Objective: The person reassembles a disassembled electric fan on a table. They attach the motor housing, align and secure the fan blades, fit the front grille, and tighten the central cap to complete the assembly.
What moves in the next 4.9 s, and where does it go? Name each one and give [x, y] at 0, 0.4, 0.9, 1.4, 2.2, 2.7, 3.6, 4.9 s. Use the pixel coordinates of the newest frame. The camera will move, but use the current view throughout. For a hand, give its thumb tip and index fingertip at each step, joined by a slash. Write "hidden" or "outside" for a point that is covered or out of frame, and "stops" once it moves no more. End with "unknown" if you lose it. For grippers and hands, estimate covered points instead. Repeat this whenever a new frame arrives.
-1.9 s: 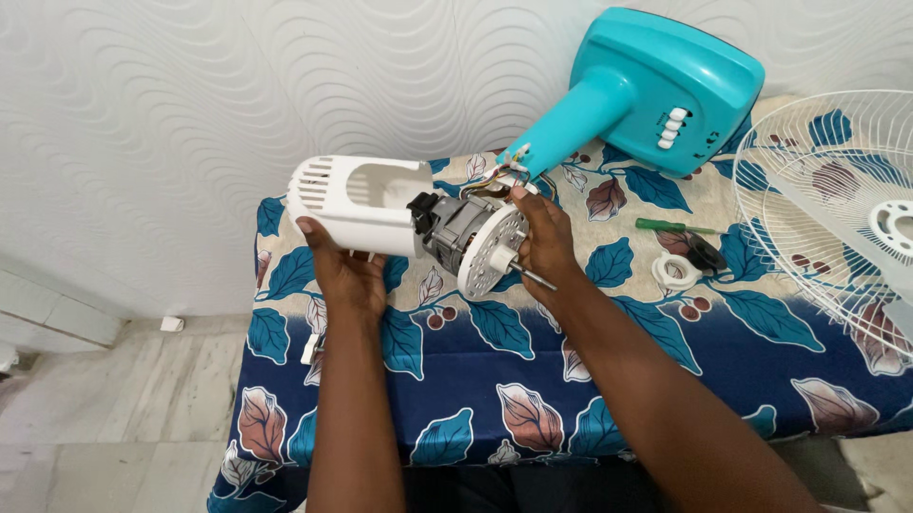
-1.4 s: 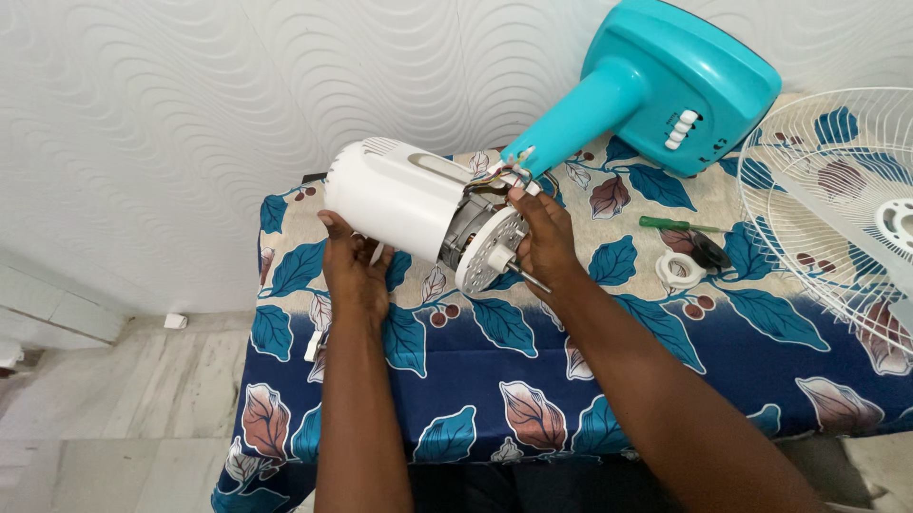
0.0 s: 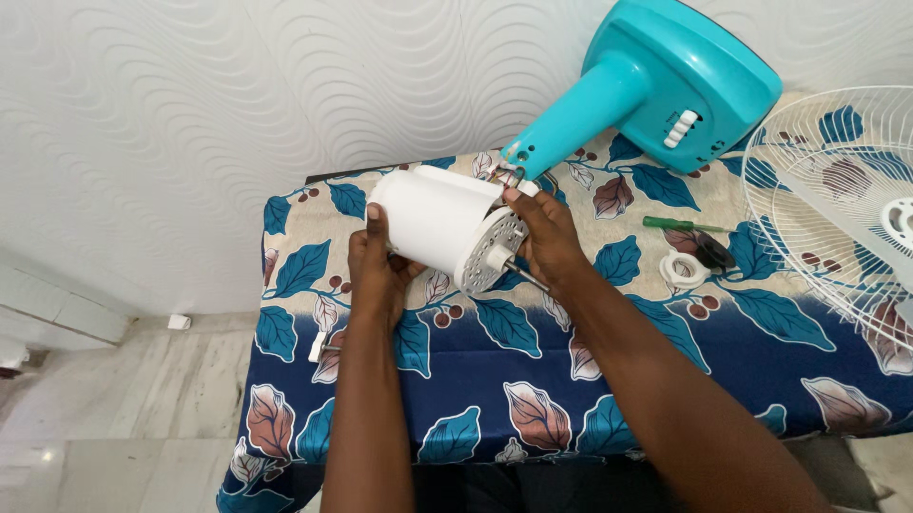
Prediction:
teal fan base with neck: [660, 88] [656, 84] [658, 83] [646, 82] [646, 78] [640, 78] [630, 75] [642, 98]
left hand: [369, 207]/[407, 227] [360, 210]/[399, 220] [361, 207]/[389, 224] [361, 205]/[395, 217] [353, 207]/[393, 212] [402, 205]/[374, 201] [406, 209]/[381, 210] [412, 208]/[372, 200]
right hand: [511, 193]/[501, 194] [509, 196]/[499, 199] [508, 200]/[498, 197] [498, 207]/[488, 197] [505, 190]/[492, 181] [514, 188]/[495, 183] [516, 188]/[497, 182] [514, 192]/[508, 211]

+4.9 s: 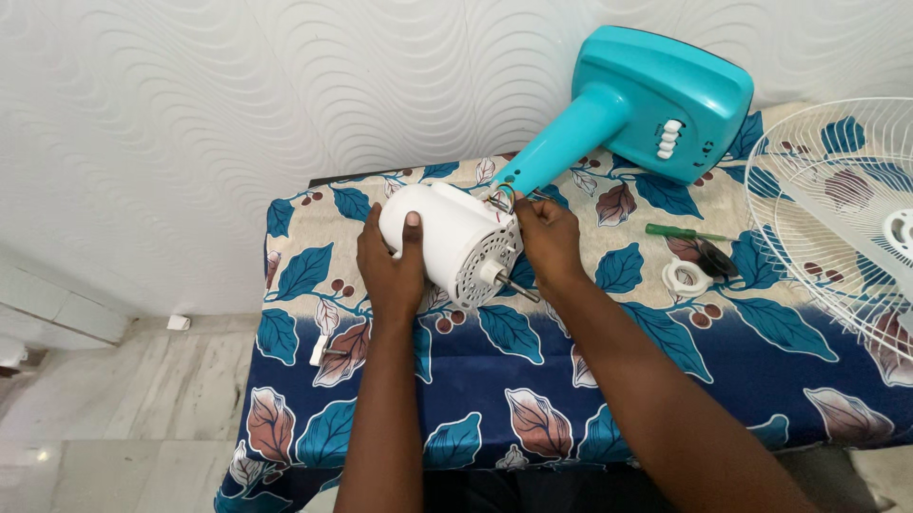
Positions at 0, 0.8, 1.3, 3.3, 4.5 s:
left hand: [416, 214]/[377, 205] [421, 218]/[388, 190] [422, 218]/[386, 190] [406, 218]/[376, 193] [467, 273]/[396, 195]
right hand: [517, 198]/[512, 217] [536, 306]/[554, 275] [639, 447]/[637, 425] [798, 232]/[787, 226] [509, 255]/[501, 233]

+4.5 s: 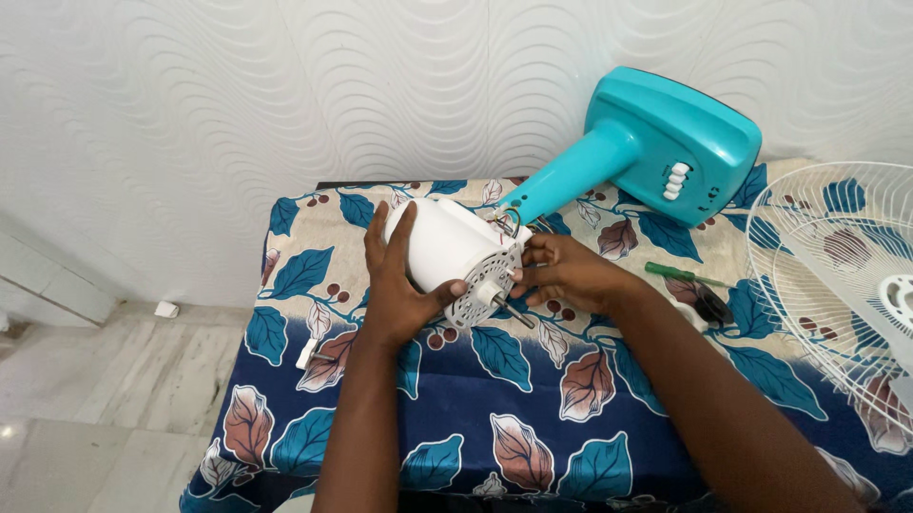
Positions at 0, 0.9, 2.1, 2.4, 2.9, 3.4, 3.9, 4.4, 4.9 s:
white motor housing cover: [442, 248] [441, 249] [428, 238] [425, 240] [424, 242] [429, 270] [442, 280] [442, 281] [445, 267]
fan motor with round white plate and shaft: [484, 286] [486, 285] [473, 273] [482, 261] [479, 260] [477, 256] [479, 246] [477, 240] [462, 216]
teal fan base with neck: [655, 147] [655, 147] [679, 152] [675, 154] stops
left hand: [471, 291]/[409, 206] [470, 323]/[414, 209] [433, 265]/[413, 211] [426, 260]/[418, 215] [425, 263]/[419, 216] [491, 299]/[425, 218] [497, 308]/[423, 215] [490, 297]/[420, 210] [471, 269]/[409, 200]
right hand: [512, 277]/[505, 254] [511, 274]/[506, 253] [514, 259]/[510, 243] [524, 248]/[517, 238] [523, 245]/[523, 238] [525, 239]/[523, 232] [525, 228]/[519, 232] [538, 218]/[515, 233] [530, 228]/[508, 236]

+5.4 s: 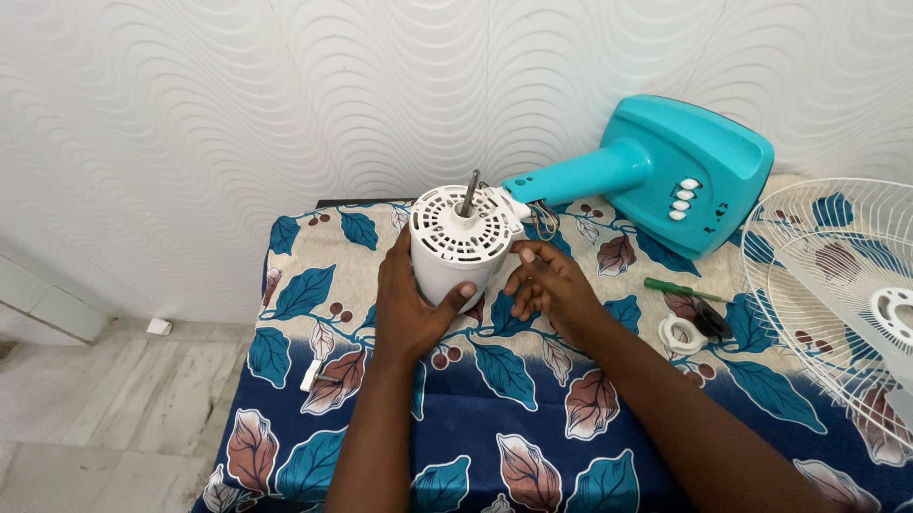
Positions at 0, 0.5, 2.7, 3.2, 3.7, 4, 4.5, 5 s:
white motor housing cover: [451, 275] [445, 270] [448, 269] [449, 270] [442, 277] [435, 282] [432, 282] [451, 289]
fan motor with round white plate and shaft: [461, 224] [455, 218] [457, 217] [458, 218] [454, 223] [467, 239] [469, 245] [473, 252]
left hand: [478, 287]/[409, 221] [474, 281]/[409, 224] [473, 280]/[411, 223] [483, 298]/[410, 223] [478, 297]/[408, 225] [477, 299]/[410, 227] [478, 299]/[414, 227] [444, 245]/[440, 214]

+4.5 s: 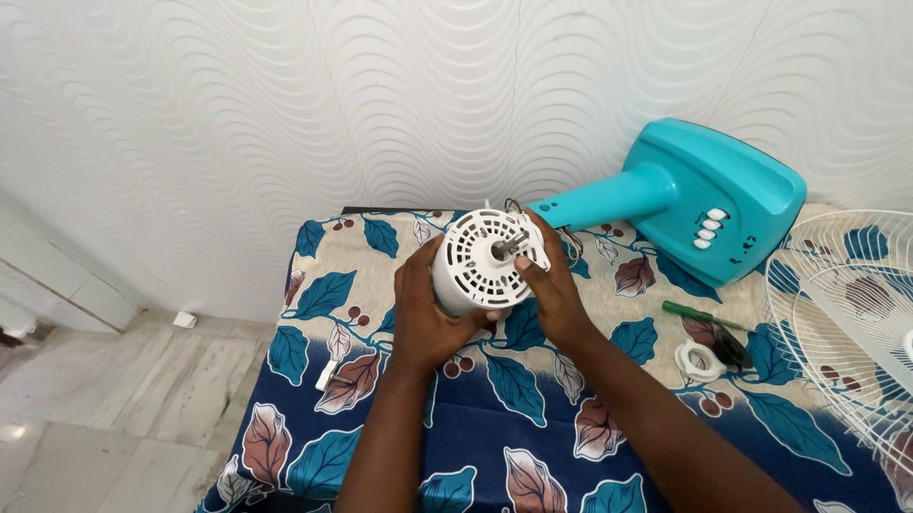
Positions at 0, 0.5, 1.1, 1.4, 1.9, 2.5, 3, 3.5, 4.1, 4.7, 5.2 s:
white motor housing cover: [452, 292] [471, 301] [470, 307] [470, 306] [475, 301] [469, 299] [470, 298] [463, 301] [460, 307] [455, 307] [447, 305]
left hand: [497, 311]/[437, 237] [467, 257]/[464, 226] [458, 268]/[475, 229] [456, 261]/[466, 221] [451, 243]/[451, 207] [458, 244]/[463, 213] [466, 230]/[461, 218] [474, 233]/[479, 225] [473, 237]/[489, 228] [468, 235]/[486, 228] [454, 231]/[473, 221]
right hand: [522, 259]/[527, 215] [527, 260]/[529, 219] [526, 264]/[528, 220] [524, 263]/[531, 217] [520, 257]/[527, 213] [527, 259]/[524, 210] [527, 252]/[524, 211] [533, 236]/[521, 220] [527, 236]/[517, 226] [522, 236]/[517, 226] [514, 236]/[507, 222]

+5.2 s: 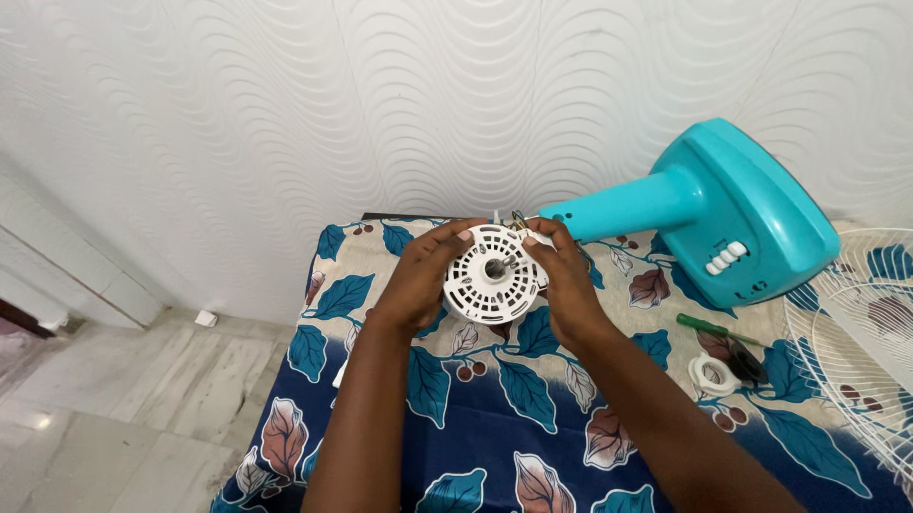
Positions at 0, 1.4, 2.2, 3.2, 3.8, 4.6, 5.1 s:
white motor housing cover: [459, 308] [457, 310] [456, 305] [471, 297] [476, 289] [478, 294] [470, 297]
fan motor with round white plate and shaft: [491, 274] [492, 277] [492, 270] [475, 247] [481, 235] [479, 237] [468, 240]
teal fan base with neck: [716, 209] [715, 218] [710, 207] [705, 196] [697, 207] [720, 240] [720, 247]
left hand: [468, 236]/[488, 226] [466, 239]/[484, 228] [466, 235]/[484, 224] [446, 212]/[467, 204] [448, 228]/[456, 201] [446, 245]/[448, 213] [434, 248]/[442, 218]
right hand: [528, 242]/[521, 228] [522, 237]/[518, 231] [527, 226]/[517, 224] [533, 247]/[521, 216] [541, 239]/[534, 222] [503, 274]/[532, 224] [501, 283]/[522, 263]

